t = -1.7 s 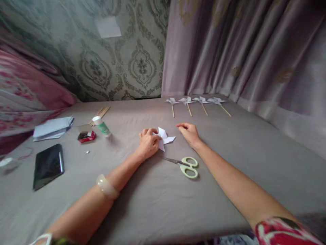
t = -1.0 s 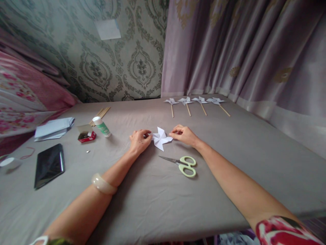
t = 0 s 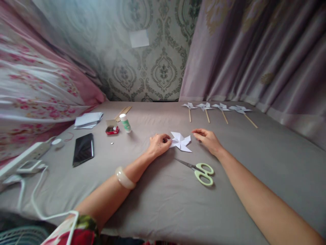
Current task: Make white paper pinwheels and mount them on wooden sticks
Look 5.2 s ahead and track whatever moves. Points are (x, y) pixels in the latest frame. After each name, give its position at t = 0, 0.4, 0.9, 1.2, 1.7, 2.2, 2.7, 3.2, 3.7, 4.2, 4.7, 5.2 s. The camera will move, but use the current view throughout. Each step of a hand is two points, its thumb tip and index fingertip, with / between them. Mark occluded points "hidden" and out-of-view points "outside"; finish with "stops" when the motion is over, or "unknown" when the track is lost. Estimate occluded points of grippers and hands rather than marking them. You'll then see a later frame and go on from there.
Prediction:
small metal thumbtack: (112, 144) (112, 144) (110, 146) (119, 144) (136, 140) (156, 136) (171, 136) (183, 133) (183, 134) (183, 134) (186, 133) (187, 132)
left hand: (170, 141)/(171, 141) (141, 143)/(141, 144) (108, 144)/(111, 143) (111, 145)/(113, 144) (113, 145)/(114, 146) (158, 134)/(157, 137) (170, 136)/(170, 138) (187, 132)/(183, 136) (187, 133)/(183, 139) (186, 132)/(183, 139) (174, 128)/(173, 132) (178, 141)/(174, 141)
right hand: (193, 135)/(192, 133) (192, 137)/(191, 135) (192, 137)/(191, 136) (191, 137)/(191, 136) (190, 136)/(189, 136) (191, 135)/(189, 134) (185, 134)/(184, 134) (183, 135)/(182, 135) (183, 135)/(182, 132) (183, 134)/(184, 135) (185, 133)/(187, 135) (186, 133)/(187, 134)

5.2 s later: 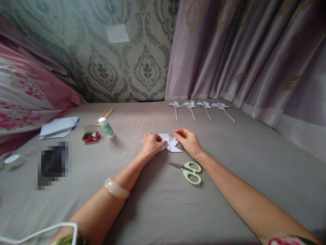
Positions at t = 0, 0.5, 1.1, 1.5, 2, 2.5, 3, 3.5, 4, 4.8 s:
white paper pinwheel: (170, 143) (168, 136) (168, 134) stops
left hand: (167, 142)/(162, 143) (166, 134)/(162, 135) (166, 134)/(163, 132) (169, 134)/(164, 131) (170, 135)/(168, 132) (170, 135)/(170, 133) (170, 135)/(170, 133) (170, 135)/(171, 134) (170, 136)/(171, 132) (170, 138)/(171, 137)

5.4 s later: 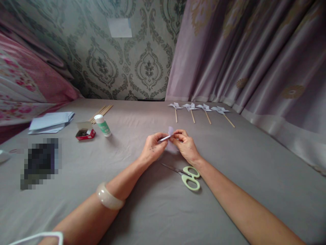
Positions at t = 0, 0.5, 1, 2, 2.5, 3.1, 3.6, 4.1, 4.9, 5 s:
white paper pinwheel: (170, 137) (170, 137) (169, 138) (169, 139) (169, 141) (170, 142) (170, 143) (169, 146) stops
left hand: (167, 142)/(171, 140) (167, 141)/(171, 139) (168, 141)/(170, 140) (167, 143)/(170, 140) (170, 145)/(171, 143) (169, 146)/(170, 144) stops
right hand: (170, 138)/(169, 139) (170, 138)/(170, 139) (169, 138)/(169, 139) (169, 139)/(170, 140) (170, 142)/(171, 128) (170, 143)/(171, 142) (169, 144)/(169, 143) (168, 145)/(171, 144) stops

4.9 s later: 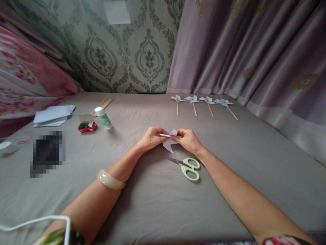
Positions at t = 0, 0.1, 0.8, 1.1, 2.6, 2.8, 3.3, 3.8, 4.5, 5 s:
white paper pinwheel: (170, 138) (170, 138) (169, 130) (168, 123) (176, 101) (175, 100) (176, 106) (178, 105) (176, 109) (174, 120)
left hand: (169, 139)/(169, 138) (169, 139)/(169, 138) (168, 131)/(164, 127) (167, 125)/(163, 116) (176, 100)/(174, 102) (174, 98)/(173, 101) (176, 103)/(174, 110) (166, 92)/(174, 110) (174, 105)/(172, 114) (147, 90)/(146, 89)
right hand: (169, 137)/(172, 138) (168, 137)/(172, 138) (171, 129)/(173, 131) (175, 123)/(175, 124) (180, 102)/(179, 101) (177, 102)/(177, 107) (181, 96)/(178, 107) (181, 98)/(179, 108) (176, 106)/(177, 112) (174, 119)/(175, 121)

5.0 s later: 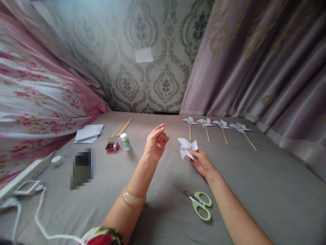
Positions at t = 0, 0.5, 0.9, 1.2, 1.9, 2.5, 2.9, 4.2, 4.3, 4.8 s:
white paper pinwheel: (187, 148) (187, 150) (188, 151) (188, 151) (188, 152) (187, 152) (186, 152) (179, 159) (179, 160) (183, 162)
wooden stick: hidden hidden hidden hidden hidden hidden hidden (119, 104) (120, 99) (152, 119)
left hand: (166, 128)/(165, 126) (162, 123)/(168, 120) (156, 121)/(161, 120) (119, 113)/(120, 115) (120, 133)/(120, 132) (123, 135)/(122, 133) (123, 136)/(121, 132) (120, 118)/(119, 120) (123, 115)/(123, 117) (153, 136)/(154, 135)
right hand: (188, 149)/(189, 149) (188, 151)/(188, 151) (188, 152)/(189, 151) (188, 153)/(189, 151) (187, 153)/(188, 152) (187, 153)/(187, 152) (187, 153)/(186, 151) (179, 159)/(179, 159) (178, 160)/(179, 159) (185, 158)/(186, 159)

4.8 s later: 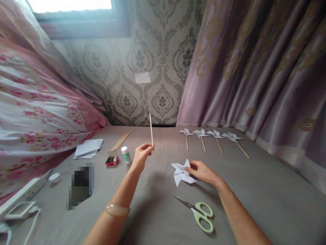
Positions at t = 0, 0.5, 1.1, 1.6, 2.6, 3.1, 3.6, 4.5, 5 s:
wooden stick: (152, 132) (174, 150) (184, 162) (184, 166) (175, 161) (164, 162) stops
left hand: (154, 148)/(154, 147) (174, 169)/(174, 168) (181, 182)/(180, 182) (182, 181)/(181, 183) (181, 152)/(179, 150) (168, 151)/(167, 150) (169, 151)/(167, 151) (169, 149)/(169, 150) (171, 150)/(170, 150)
right hand: (184, 169)/(185, 170) (187, 146)/(186, 149) (187, 141)/(185, 144) (185, 145)/(185, 147) (187, 149)/(188, 152) (191, 161)/(191, 163) (184, 172)/(181, 162) (181, 178)/(181, 175) (182, 172)/(182, 170)

